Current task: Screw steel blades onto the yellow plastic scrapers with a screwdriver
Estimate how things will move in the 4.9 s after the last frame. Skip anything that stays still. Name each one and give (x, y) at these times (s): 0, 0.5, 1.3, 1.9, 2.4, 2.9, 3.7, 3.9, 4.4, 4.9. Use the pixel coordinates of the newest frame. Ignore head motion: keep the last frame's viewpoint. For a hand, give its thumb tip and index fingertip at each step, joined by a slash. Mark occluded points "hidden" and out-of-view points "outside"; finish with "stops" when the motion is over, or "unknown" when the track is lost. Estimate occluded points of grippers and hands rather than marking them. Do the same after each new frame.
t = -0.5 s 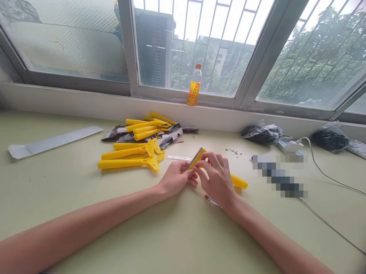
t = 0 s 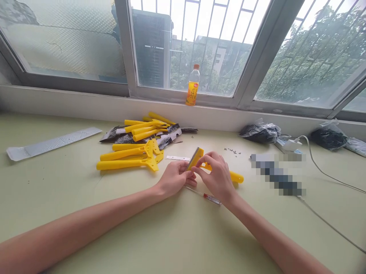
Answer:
yellow plastic scraper with steel blade: (206, 165) (205, 163) (207, 162) (208, 163) (201, 158) stops
screwdriver with clear and red handle: (205, 196) (204, 197) (214, 192) (212, 191) (214, 184) (214, 182) stops
right hand: (195, 166)/(198, 168) (208, 204)/(208, 199) (217, 199)/(219, 209) (215, 198)/(220, 210) (219, 192)/(219, 198) (220, 186)/(224, 197) (220, 182)/(221, 195) (217, 187)/(217, 191) (218, 183)/(222, 194) (217, 183)/(219, 194)

